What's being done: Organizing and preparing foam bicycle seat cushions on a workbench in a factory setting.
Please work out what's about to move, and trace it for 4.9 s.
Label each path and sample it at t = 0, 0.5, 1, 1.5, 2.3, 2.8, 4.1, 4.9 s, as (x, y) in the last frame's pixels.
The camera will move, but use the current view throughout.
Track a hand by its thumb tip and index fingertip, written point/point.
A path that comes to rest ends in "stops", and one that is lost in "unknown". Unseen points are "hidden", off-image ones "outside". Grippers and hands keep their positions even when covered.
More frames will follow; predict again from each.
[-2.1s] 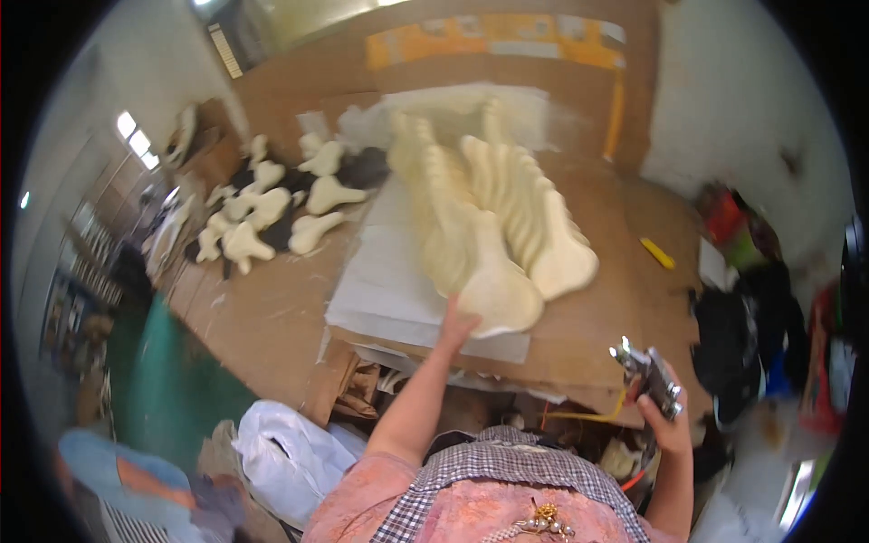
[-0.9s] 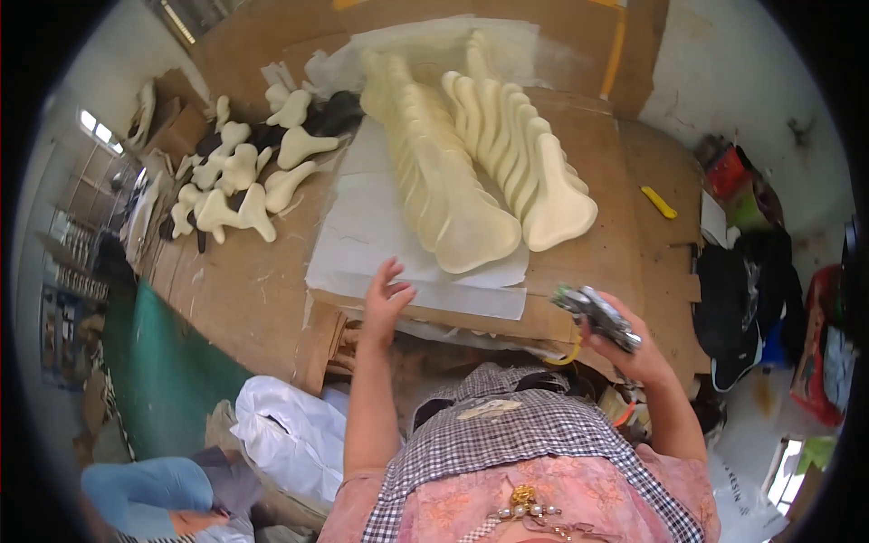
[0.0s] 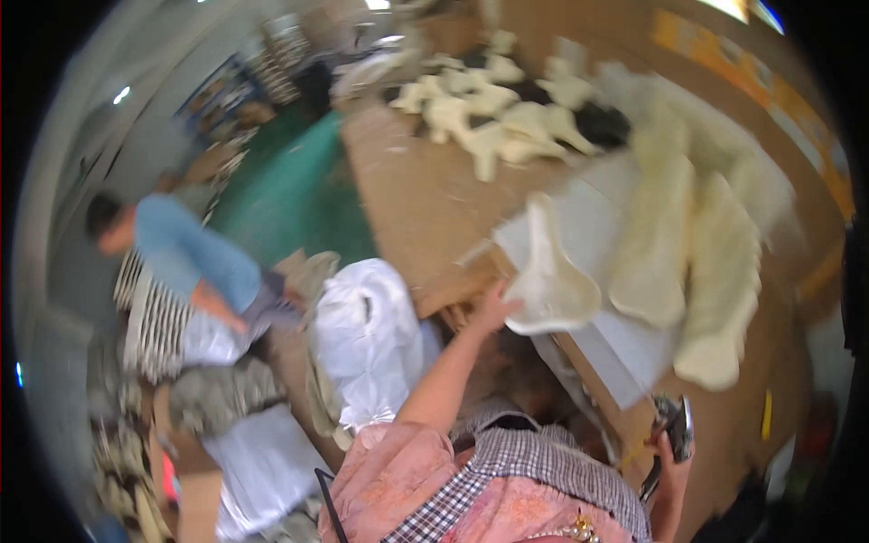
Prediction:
metal spray gun: (673, 424) (616, 338) (612, 351) (681, 468) (662, 501) (689, 527) (725, 495) (709, 470)
cream foam seat cushion: (550, 282) (506, 325) (533, 343) (645, 333) (630, 263) (659, 294) (616, 127) hidden
cream foam seat cushion: (709, 350) (709, 350) (709, 350) (709, 350) (709, 350) (709, 350) (713, 327) hidden
left hand: (523, 301)/(516, 283) (489, 341)/(482, 319) (513, 351)/(512, 329) (605, 327)/(611, 309) (588, 268)/(589, 256) (618, 296)/(622, 277) (686, 333)/(686, 316) (688, 329)/(685, 317)
right hand: (659, 435)/(669, 415) (609, 357)/(607, 351) (605, 364)/(602, 352) (659, 474)/(692, 446) (641, 503)/(677, 481) (673, 533)/(701, 516) (705, 501)/(732, 479) (700, 475)/(713, 457)

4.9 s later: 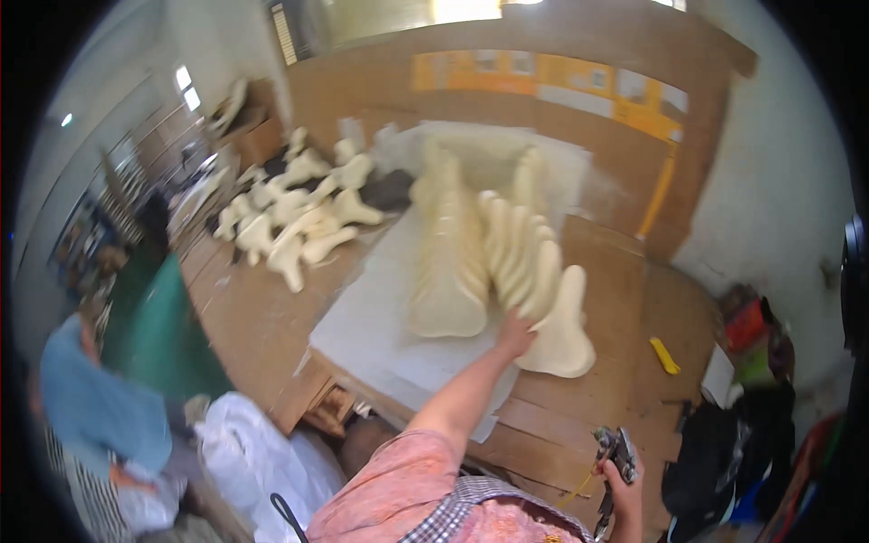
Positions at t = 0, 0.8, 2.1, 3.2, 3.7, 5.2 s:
metal spray gun: (616, 452) (482, 400) (462, 394) (463, 391) (466, 394) (474, 386)
cream foam seat cushion: (559, 337) (329, 249) stops
left hand: (532, 334)/(526, 324) (392, 450)/(388, 450) (378, 529)/(379, 535) (393, 520)/(391, 519) (403, 517)/(403, 514) (419, 515)/(417, 516)
right hand: (606, 463)/(615, 437) (485, 417)/(478, 399) (458, 406)/(466, 405) (464, 420)/(464, 402) (470, 409)/(462, 393) (479, 401)/(474, 393)

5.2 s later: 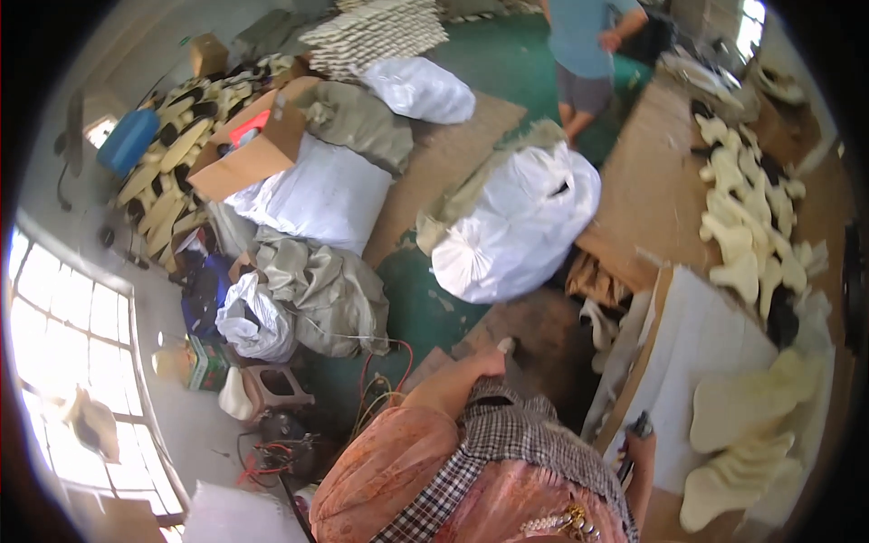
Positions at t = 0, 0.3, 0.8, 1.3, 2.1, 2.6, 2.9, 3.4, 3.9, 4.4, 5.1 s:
metal spray gun: (639, 429) (627, 422) (617, 428) (610, 443) (626, 512) (617, 512) (623, 502) (621, 496) (647, 469) (680, 459) (707, 457)
cream foam seat cushion: (733, 407) (733, 407) (733, 407) (733, 407) (716, 415) (710, 417) (719, 416) (776, 338) hidden hidden hidden
cream foam seat cushion: hidden hidden hidden hidden hidden hidden hidden (724, 403) (732, 401) (821, 189) (819, 220)
left hand: (499, 371)/(497, 369) (497, 362)/(497, 359) (586, 336)/(587, 335) (680, 368)/(694, 360) (685, 381)/(692, 376) (681, 386)/(688, 381) (688, 386)/(692, 383) (727, 332)/(728, 334) (710, 378)/(714, 374) (731, 369)/(737, 366) (726, 380)/(735, 377)
right hand: (627, 434)/(632, 428) (616, 429)/(633, 416) (606, 430)/(629, 424) (598, 439)/(618, 443) (618, 501)/(642, 506) (610, 502)/(633, 510) (615, 491)/(638, 503) (614, 481)/(635, 494) (639, 456)/(657, 470) (673, 444)/(687, 465) (702, 437)/(715, 463)

